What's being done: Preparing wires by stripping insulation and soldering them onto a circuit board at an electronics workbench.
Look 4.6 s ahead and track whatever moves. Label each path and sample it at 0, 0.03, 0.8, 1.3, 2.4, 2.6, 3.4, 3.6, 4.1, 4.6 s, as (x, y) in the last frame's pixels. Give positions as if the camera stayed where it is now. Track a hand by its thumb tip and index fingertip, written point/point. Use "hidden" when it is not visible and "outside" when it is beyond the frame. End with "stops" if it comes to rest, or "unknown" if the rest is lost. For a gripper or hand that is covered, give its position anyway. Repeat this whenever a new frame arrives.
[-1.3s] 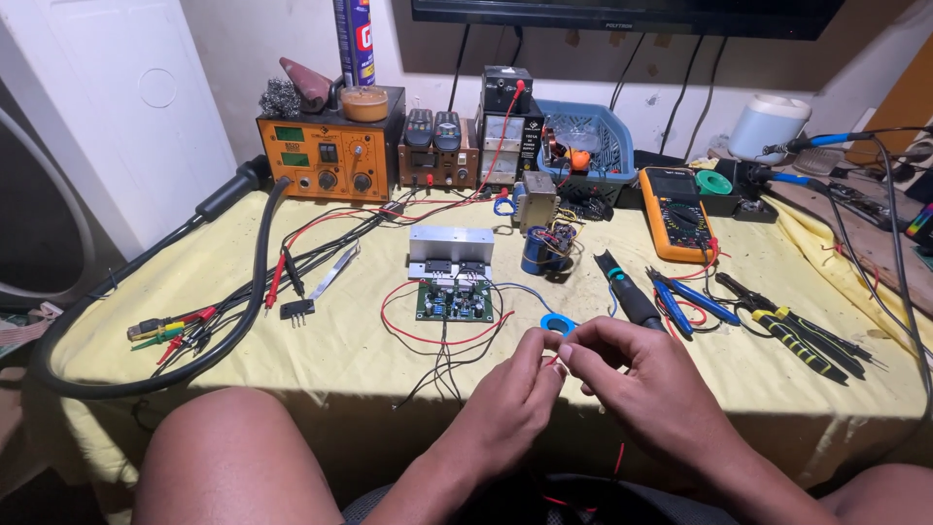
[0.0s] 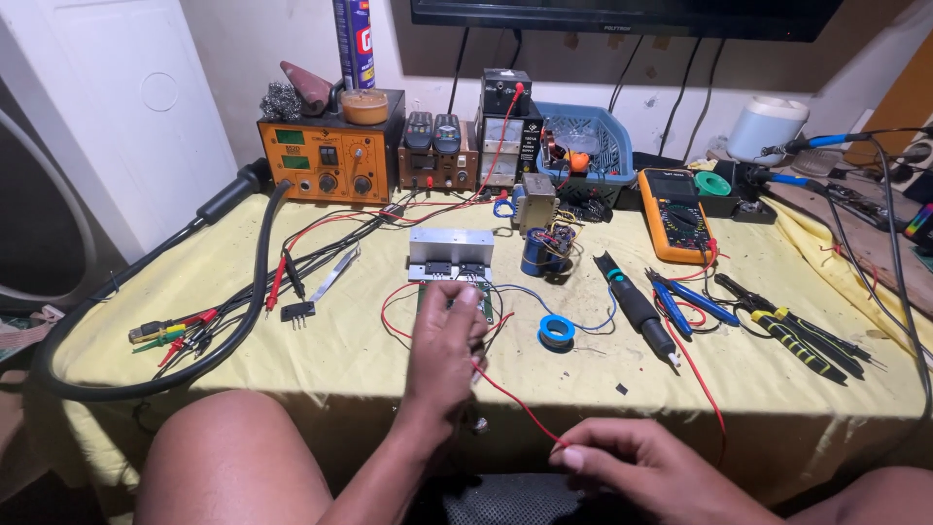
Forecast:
long red wire: (542, 427) (547, 421) (577, 360) (583, 312) (430, 339) stops
left hand: (474, 291)/(477, 304) (457, 287)/(461, 300) (370, 280)/(383, 292) (404, 272)/(378, 249) (561, 335)/(562, 334) (560, 341)/(559, 343) (548, 338)/(555, 338) (554, 343)/(555, 345) (553, 326)/(547, 337) (550, 338)/(551, 342)
right hand: (564, 459)/(549, 468) (574, 448)/(555, 455) (638, 380)/(618, 375) (641, 349)/(632, 345) (597, 353)/(587, 337) (591, 353)/(583, 339) (573, 357)/(567, 336) (576, 351)/(570, 341) (582, 327)/(575, 320) (575, 342)/(565, 338)

